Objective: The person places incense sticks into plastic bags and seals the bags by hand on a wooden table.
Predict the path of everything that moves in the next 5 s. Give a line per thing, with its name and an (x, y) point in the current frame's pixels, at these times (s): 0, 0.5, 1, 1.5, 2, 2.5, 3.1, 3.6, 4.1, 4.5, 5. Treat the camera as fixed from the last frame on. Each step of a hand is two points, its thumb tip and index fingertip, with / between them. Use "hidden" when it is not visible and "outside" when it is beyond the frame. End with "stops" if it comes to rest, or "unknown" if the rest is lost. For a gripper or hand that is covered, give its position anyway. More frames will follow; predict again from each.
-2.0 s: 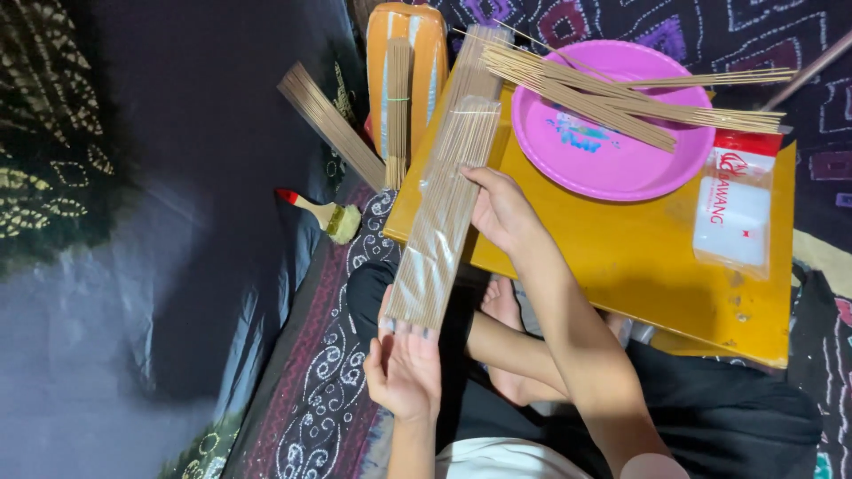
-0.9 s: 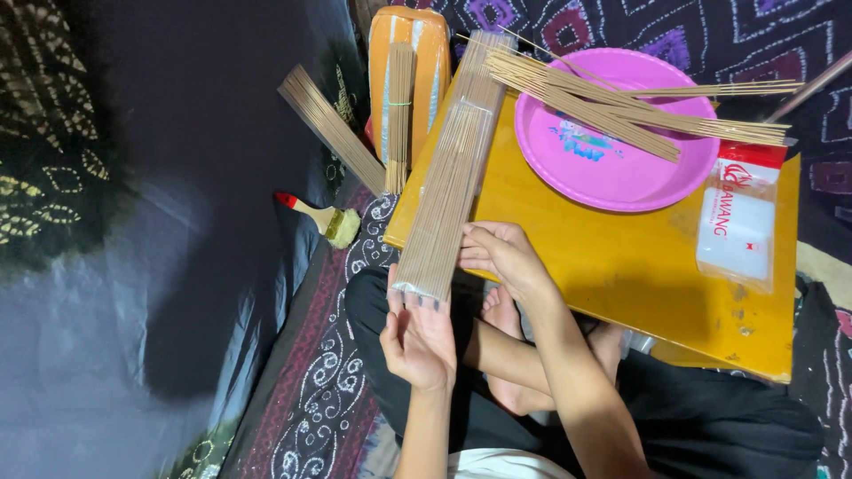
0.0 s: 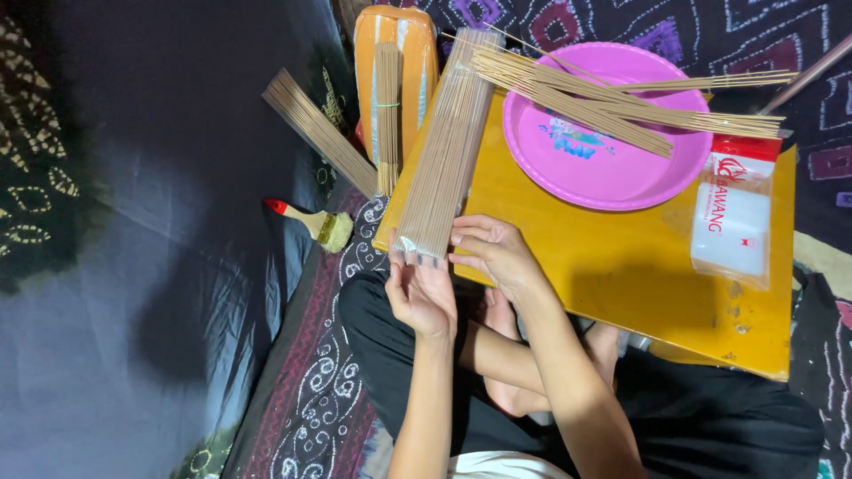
clear plastic bag filled with incense sticks: (443, 165) (446, 156) (447, 153) (449, 149) (457, 137) (457, 132) (458, 127) (458, 127) (459, 128) (461, 124) (466, 125)
left hand: (395, 267)/(390, 227) (399, 249)/(394, 213) (399, 239)/(402, 216) (384, 247)/(402, 220) (388, 229)/(411, 209) (392, 215)/(406, 198) (396, 235)/(408, 213) (398, 225)/(413, 202) (413, 225)/(412, 207) (413, 221)/(414, 199) (434, 206)/(410, 174)
right hand: (452, 238)/(455, 223) (456, 239)/(457, 220) (459, 236)/(457, 221) (462, 235)/(460, 220) (466, 231)/(461, 219) (473, 228)/(464, 215) (483, 222)/(469, 215) (486, 225)/(470, 216) (479, 183)/(478, 156) stops

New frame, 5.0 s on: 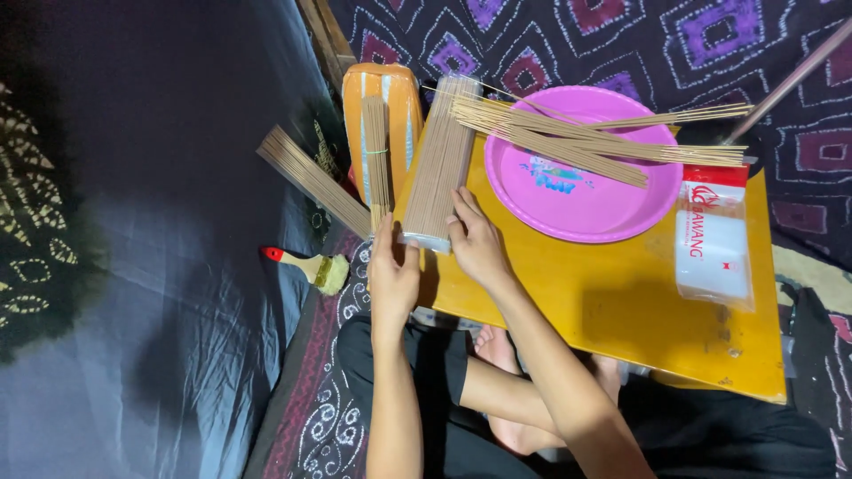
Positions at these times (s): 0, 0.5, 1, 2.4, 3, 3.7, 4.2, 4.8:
clear plastic bag filled with incense sticks: (441, 168) (441, 167) (439, 168) (483, 187) stops
left hand: (415, 245)/(391, 215) (425, 242)/(408, 210) (426, 242)/(404, 210) (567, 354)/(585, 307) (575, 333)/(604, 326) (609, 344)/(604, 288) (669, 433)/(686, 395) (730, 322)/(738, 311)
right hand: (451, 220)/(452, 190) (451, 219)/(452, 189) (450, 222)/(453, 188) (639, 383)/(650, 308) (588, 462)/(600, 355) (618, 429)/(614, 352) (723, 339)/(736, 306) (758, 334)/(763, 319)

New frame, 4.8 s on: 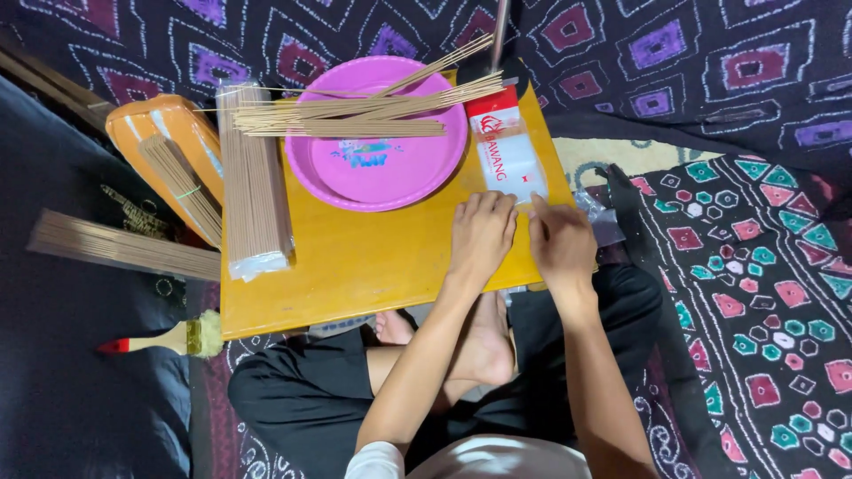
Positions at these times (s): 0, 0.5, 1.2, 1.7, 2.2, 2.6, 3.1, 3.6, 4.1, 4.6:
empty clear plastic bag: hidden hidden hidden (524, 204) (527, 210) (529, 215) (529, 223) (532, 226) (536, 231) (572, 251)
right hand: (535, 212)/(535, 199) (524, 209)/(524, 200) (533, 205)/(528, 209) (546, 209)/(542, 218) (557, 211)/(554, 231) (569, 216)/(564, 237) (562, 244)/(553, 221) (569, 233)/(559, 232) (552, 258)/(564, 267) (631, 280)/(643, 284)

